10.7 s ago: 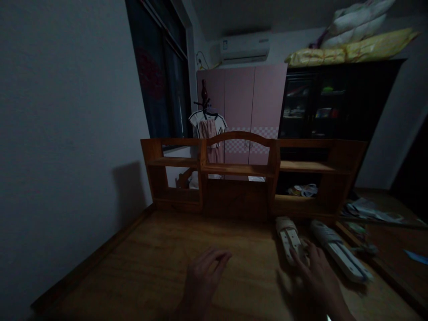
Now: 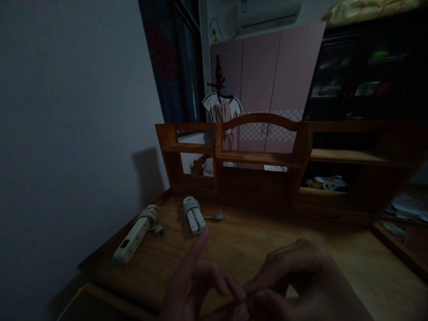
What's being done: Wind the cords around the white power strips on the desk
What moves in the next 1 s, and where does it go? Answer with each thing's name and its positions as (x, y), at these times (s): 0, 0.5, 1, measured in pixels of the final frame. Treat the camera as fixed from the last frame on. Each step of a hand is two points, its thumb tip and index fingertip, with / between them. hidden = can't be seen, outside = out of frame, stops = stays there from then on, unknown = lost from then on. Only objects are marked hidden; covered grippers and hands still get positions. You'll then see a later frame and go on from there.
right hand: (252, 307)/(247, 299) (248, 289)/(242, 294) (258, 236)/(258, 243)

